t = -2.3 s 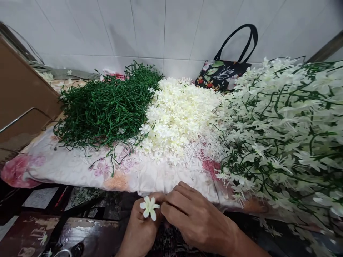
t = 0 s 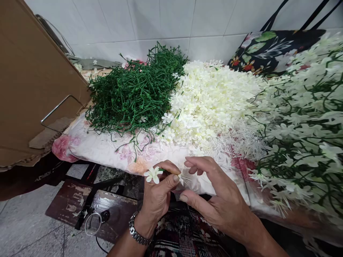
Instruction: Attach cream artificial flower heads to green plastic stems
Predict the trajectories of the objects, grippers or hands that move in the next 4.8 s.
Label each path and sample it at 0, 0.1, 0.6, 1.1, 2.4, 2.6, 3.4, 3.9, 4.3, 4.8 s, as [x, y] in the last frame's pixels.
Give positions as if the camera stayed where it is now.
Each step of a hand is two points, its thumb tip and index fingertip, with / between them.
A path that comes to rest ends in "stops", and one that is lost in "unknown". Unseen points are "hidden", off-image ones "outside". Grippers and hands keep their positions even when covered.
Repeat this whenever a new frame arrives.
green stem with cream flower: [154, 174] [155, 176] [155, 179] [160, 187] [173, 185] [174, 184] [167, 188] [174, 185] [176, 185] [177, 186]
cream flower head: [181, 178] [183, 179] [191, 174] [186, 182] [181, 179] [181, 179] [183, 182] [184, 179] stops
left hand: [181, 175]/[176, 177] [182, 175]/[178, 178] [172, 174]/[183, 174] [176, 183]/[181, 184] [175, 185]/[173, 196] [173, 185]/[173, 196] [177, 185]/[184, 188] [175, 183]/[184, 189] [175, 183]/[181, 191] [175, 183]/[180, 193]
right hand: [184, 186]/[184, 166] [185, 184]/[181, 170] [194, 173]/[193, 180] [192, 180]/[188, 186] [186, 178]/[184, 185] [185, 180]/[182, 185] [190, 185]/[184, 187] [189, 178]/[185, 184] stops

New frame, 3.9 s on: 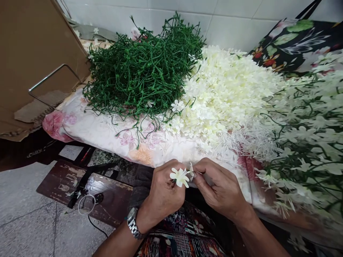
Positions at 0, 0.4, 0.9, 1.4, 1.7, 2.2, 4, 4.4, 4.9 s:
green stem with cream flower: [180, 177] [182, 177] [183, 178] [160, 164] [164, 170] [167, 170] hidden hidden hidden
cream flower head: [191, 171] [190, 170] [190, 171] [183, 169] [188, 179] [187, 181] hidden hidden hidden
left hand: [181, 175]/[190, 182] [181, 175]/[187, 184] [180, 175]/[186, 185] [180, 169]/[174, 171] [187, 178]/[182, 183] [182, 180]/[180, 185] [187, 144]/[192, 151] [184, 148]/[189, 156] [202, 158]/[203, 158]
right hand: [198, 171]/[192, 177] [196, 171]/[191, 177] [196, 172]/[191, 177] [202, 174]/[201, 170] [195, 185]/[191, 177] [194, 180]/[189, 185] [272, 176]/[268, 179] [213, 149]/[210, 154] [216, 160]/[212, 160]

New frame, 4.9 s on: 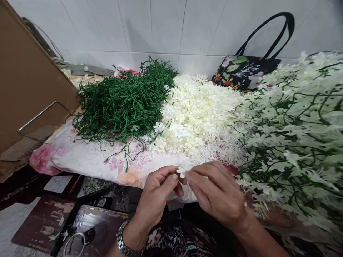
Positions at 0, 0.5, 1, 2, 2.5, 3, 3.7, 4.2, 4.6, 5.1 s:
cream flower head: [181, 172] [170, 177] [155, 173] [168, 188] [168, 187] [164, 184] [174, 180] [177, 183] [174, 186] [176, 196]
green plastic stem: [138, 152] [138, 152] [138, 152] [138, 152] [138, 152] [138, 152] [135, 151] [128, 156] [135, 180] [160, 208]
left hand: [180, 174]/[184, 174] [175, 177]/[173, 179] [157, 175]/[158, 173] [166, 185]/[176, 185] [166, 186]/[176, 194] [165, 185]/[172, 193] [125, 159]/[134, 164] [123, 163]/[125, 165] [128, 184]/[131, 188] [153, 203]/[159, 208]
right hand: [192, 175]/[187, 176] [193, 176]/[185, 172] [187, 174]/[187, 181] [177, 187]/[170, 192] [174, 189]/[168, 193] [172, 188]/[165, 188] [179, 182]/[177, 182] [183, 186]/[180, 187] [178, 184]/[178, 190] [178, 193]/[179, 200]

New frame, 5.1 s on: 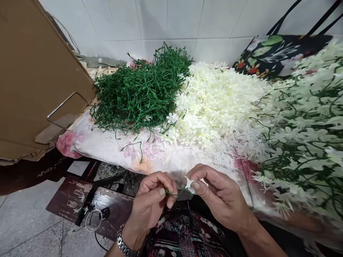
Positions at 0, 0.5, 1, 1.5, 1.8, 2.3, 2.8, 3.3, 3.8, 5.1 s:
cream flower head: [190, 185] [184, 190] [189, 188] [187, 194] [182, 190] [179, 183] [180, 185] [182, 185] [182, 186] [178, 193]
green plastic stem: [174, 193] [179, 192] [174, 193] [174, 195] [172, 190] [175, 187] [174, 188] [177, 188] [179, 187] [173, 191]
left hand: [167, 189]/[173, 193] [176, 192]/[188, 180] [170, 186]/[180, 191] [173, 186]/[175, 192] [174, 183]/[173, 187] [176, 181]/[174, 189] [178, 185]/[180, 190] [176, 185]/[180, 192] [176, 186]/[181, 195] [176, 189]/[178, 196]
right hand: [193, 182]/[193, 189] [188, 187]/[187, 195] [193, 187]/[190, 189] [193, 194]/[189, 197] [188, 191]/[184, 193] [186, 184]/[182, 192] [186, 187]/[183, 191] [185, 186]/[183, 192] [185, 186]/[184, 190] [186, 195]/[179, 195]

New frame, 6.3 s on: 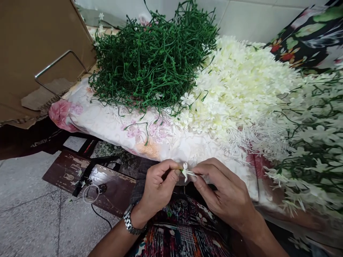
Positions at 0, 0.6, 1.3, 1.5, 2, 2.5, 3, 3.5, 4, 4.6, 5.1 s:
cream flower head: [185, 172] [187, 174] [166, 155] [170, 158] [171, 185] [164, 181] [161, 172] [172, 177] [171, 171] [171, 174] [176, 181]
green plastic stem: [180, 171] [184, 174] [161, 159] [170, 172] [176, 177] [182, 182] [175, 168] [179, 171] [176, 165] [179, 165] [178, 168]
thin white plastic stamen: hidden hidden hidden hidden hidden hidden [197, 162] [188, 170] [188, 166] [196, 168] [207, 168]
left hand: [180, 169]/[184, 176] [178, 174]/[188, 176] [162, 156]/[163, 158] [165, 160]/[165, 161] [187, 186]/[187, 190] [184, 175]/[183, 185] [181, 166]/[180, 170] [187, 169]/[187, 174] [193, 166]/[185, 170] [187, 166]/[194, 169] [181, 169]/[186, 173]
right hand: [196, 175]/[191, 175] [193, 172]/[191, 179] [186, 197]/[181, 178] [187, 186]/[180, 186] [190, 190]/[177, 191] [189, 181]/[182, 169] [203, 163]/[197, 164] [195, 173]/[189, 171] [194, 172]/[188, 169] [206, 171]/[199, 171] [217, 169]/[211, 173]

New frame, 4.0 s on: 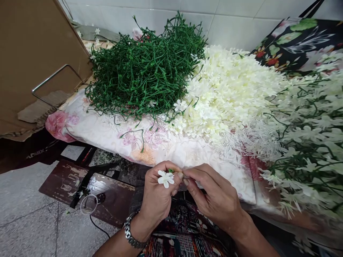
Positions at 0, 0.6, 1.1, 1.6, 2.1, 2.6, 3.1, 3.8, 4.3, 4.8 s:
cream flower head: [166, 178] [167, 181] [171, 188] [163, 146] [162, 140] [161, 133] [191, 163] [182, 159] [191, 172] [187, 169]
green plastic stem: [171, 171] [174, 171] [174, 174] [163, 140] [178, 127] [182, 139] [188, 156] [183, 152] [191, 166] [187, 163]
cream flower head: hidden hidden hidden hidden hidden [179, 133] [205, 151] [205, 154] [210, 164] [208, 165]
thin white plastic stamen: [183, 172] [191, 174] [201, 173] [203, 151] [206, 149] [206, 149] [206, 155] [226, 161] [213, 166] [214, 168]
left hand: [186, 172]/[180, 177] [182, 173]/[189, 175] [176, 176]/[182, 179] [165, 144]/[170, 143] [168, 134]/[182, 127] [182, 129]/[174, 131] [198, 154]/[208, 154] [211, 155]/[199, 156] [209, 166]/[211, 165] [205, 164]/[205, 165]
right hand: [189, 178]/[182, 175] [200, 176]/[193, 176] [211, 174]/[205, 179] [210, 151]/[202, 154] [216, 149]/[207, 151] [217, 151]/[211, 154] [210, 156]/[205, 161] [235, 166]/[227, 165] [220, 164]/[211, 171] [210, 174]/[212, 151]

